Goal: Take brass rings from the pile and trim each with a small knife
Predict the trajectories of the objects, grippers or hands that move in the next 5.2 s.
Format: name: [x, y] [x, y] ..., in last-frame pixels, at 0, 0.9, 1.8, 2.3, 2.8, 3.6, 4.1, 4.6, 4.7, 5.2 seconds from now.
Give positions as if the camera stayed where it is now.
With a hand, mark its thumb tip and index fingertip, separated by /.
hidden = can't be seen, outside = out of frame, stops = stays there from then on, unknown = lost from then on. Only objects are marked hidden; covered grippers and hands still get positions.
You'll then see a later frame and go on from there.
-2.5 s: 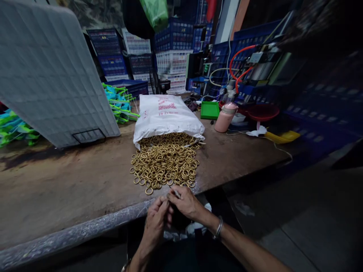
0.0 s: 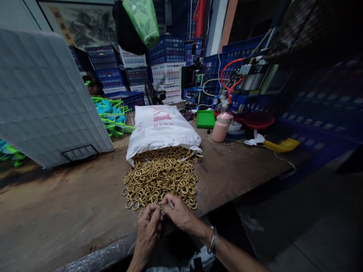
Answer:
small knife with white handle: [170, 203] [170, 207] [164, 216] [162, 200] [163, 200] [167, 193] [166, 193] [163, 208] [169, 199] [174, 211]
brass ring: [161, 207] [162, 212] [158, 218] hidden hidden hidden hidden hidden hidden hidden
brass ring: hidden hidden hidden hidden hidden [159, 202] [158, 205] [156, 212] [159, 215] hidden
left hand: [162, 206]/[161, 212] [161, 211]/[162, 221] [159, 214]/[160, 220] unknown
right hand: [164, 205]/[163, 208] [163, 206]/[166, 215] [171, 219]/[164, 213] [170, 202]/[165, 195] [172, 199]/[165, 193] [161, 197]/[165, 205] [160, 197]/[162, 206] [173, 211]/[166, 206] [176, 205]/[171, 200] [178, 214]/[174, 203]

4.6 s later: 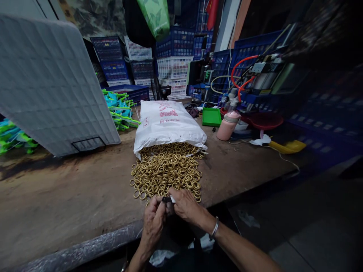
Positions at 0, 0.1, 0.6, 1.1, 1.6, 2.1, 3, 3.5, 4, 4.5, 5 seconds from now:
small knife with white handle: [170, 199] [175, 191] [179, 202] [178, 196] [178, 200] [177, 199] [172, 202] [160, 198] [170, 189] [169, 197] [169, 197]
brass ring: hidden hidden hidden hidden [169, 204] [169, 204] [164, 214] hidden hidden hidden hidden
handful of brass rings: hidden hidden [155, 221] [156, 222] hidden hidden hidden [148, 228] [151, 219] hidden hidden
left hand: [168, 201]/[168, 208] [169, 203]/[168, 211] [158, 203]/[159, 201] [159, 204]/[160, 210] [170, 204]/[172, 208] [168, 206]/[170, 215] [163, 213]/[164, 220] [151, 212]/[153, 208] [153, 203]/[153, 196] [159, 203]/[159, 210] [159, 204]/[159, 212]
right hand: [178, 202]/[172, 198] [182, 197]/[177, 192] [183, 205]/[180, 196] [181, 201]/[180, 196] [172, 202]/[174, 204] [169, 199]/[173, 206] [179, 206]/[172, 202] [166, 201]/[161, 195] [162, 192]/[164, 199] [160, 198]/[165, 204] [162, 196]/[163, 204]

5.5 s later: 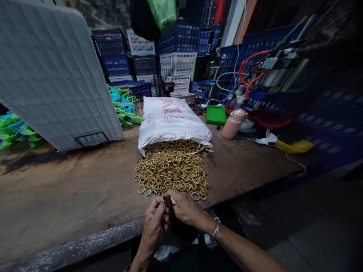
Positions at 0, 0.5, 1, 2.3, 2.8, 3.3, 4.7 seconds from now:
small knife with white handle: [171, 199] [169, 202] [168, 202] [166, 185] [173, 185] [177, 187] [186, 184]
brass ring: hidden hidden hidden hidden [165, 192] [169, 189] [179, 192]
left hand: [165, 200]/[165, 205] [165, 201]/[165, 205] [164, 202]/[165, 209] [155, 203]/[156, 204] unknown
right hand: [176, 205]/[169, 203] [176, 206]/[168, 203] [175, 205]/[168, 203] [173, 188]/[168, 183] [168, 187]/[167, 191] [172, 185]/[170, 188] [182, 187]/[183, 197]

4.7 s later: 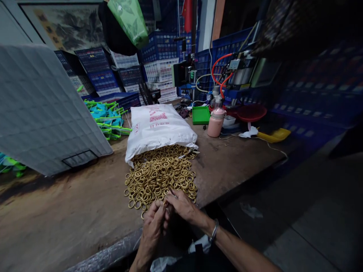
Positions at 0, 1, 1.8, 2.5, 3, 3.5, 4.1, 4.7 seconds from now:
small knife with white handle: [172, 192] [172, 196] [170, 191] [171, 191] [170, 195] [168, 200] [173, 188] [168, 186]
brass ring: hidden hidden hidden [163, 200] [162, 201] [161, 201] [156, 209] hidden
handful of brass rings: hidden [158, 237] [155, 223] hidden hidden hidden hidden [149, 224]
left hand: [166, 204]/[167, 212] [161, 216]/[166, 223] [156, 206]/[159, 210] [160, 198]/[162, 204] [161, 201]/[164, 209] [160, 200]/[161, 207] [156, 208]/[159, 217] [150, 207]/[154, 208]
right hand: [168, 195]/[170, 206] [178, 198]/[173, 195] [172, 193]/[168, 192] [164, 195]/[167, 200] [163, 195]/[167, 201] [170, 202]/[166, 203] [178, 191]/[174, 188] [174, 187]/[171, 184]

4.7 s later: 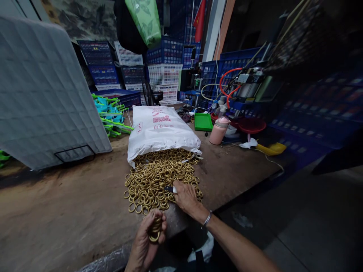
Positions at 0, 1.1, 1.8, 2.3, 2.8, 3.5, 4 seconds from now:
small knife with white handle: [171, 190] [171, 200] [167, 209] [176, 189] [173, 185] [174, 199] [173, 201]
left hand: [156, 212]/[160, 213] [163, 208]/[164, 214] [163, 210]/[164, 215] [165, 212]/[166, 220] [159, 212]/[161, 209] [163, 204]/[164, 204] [165, 210]/[165, 216]
right hand: [178, 191]/[174, 189] [163, 201]/[166, 207] [175, 214]/[167, 211] [181, 193]/[176, 190] [179, 188]/[175, 186] [166, 202]/[168, 207] [164, 204]/[168, 210]

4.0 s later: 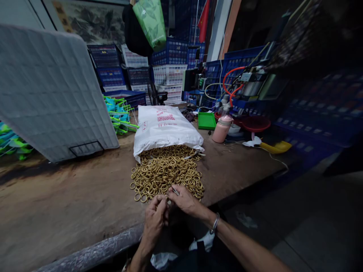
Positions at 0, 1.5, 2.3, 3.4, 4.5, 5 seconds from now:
small knife with white handle: [175, 191] [172, 197] [178, 186] [179, 183] [171, 191] [175, 184]
left hand: [168, 197]/[168, 203] [164, 199]/[166, 206] [174, 232]/[175, 242] [181, 237]/[180, 240] [166, 193]/[166, 196] [166, 192]/[167, 195]
right hand: [167, 193]/[170, 199] [172, 199]/[170, 203] [184, 189]/[178, 187] [174, 184]/[173, 188] [169, 192]/[165, 190] [168, 187]/[169, 192]

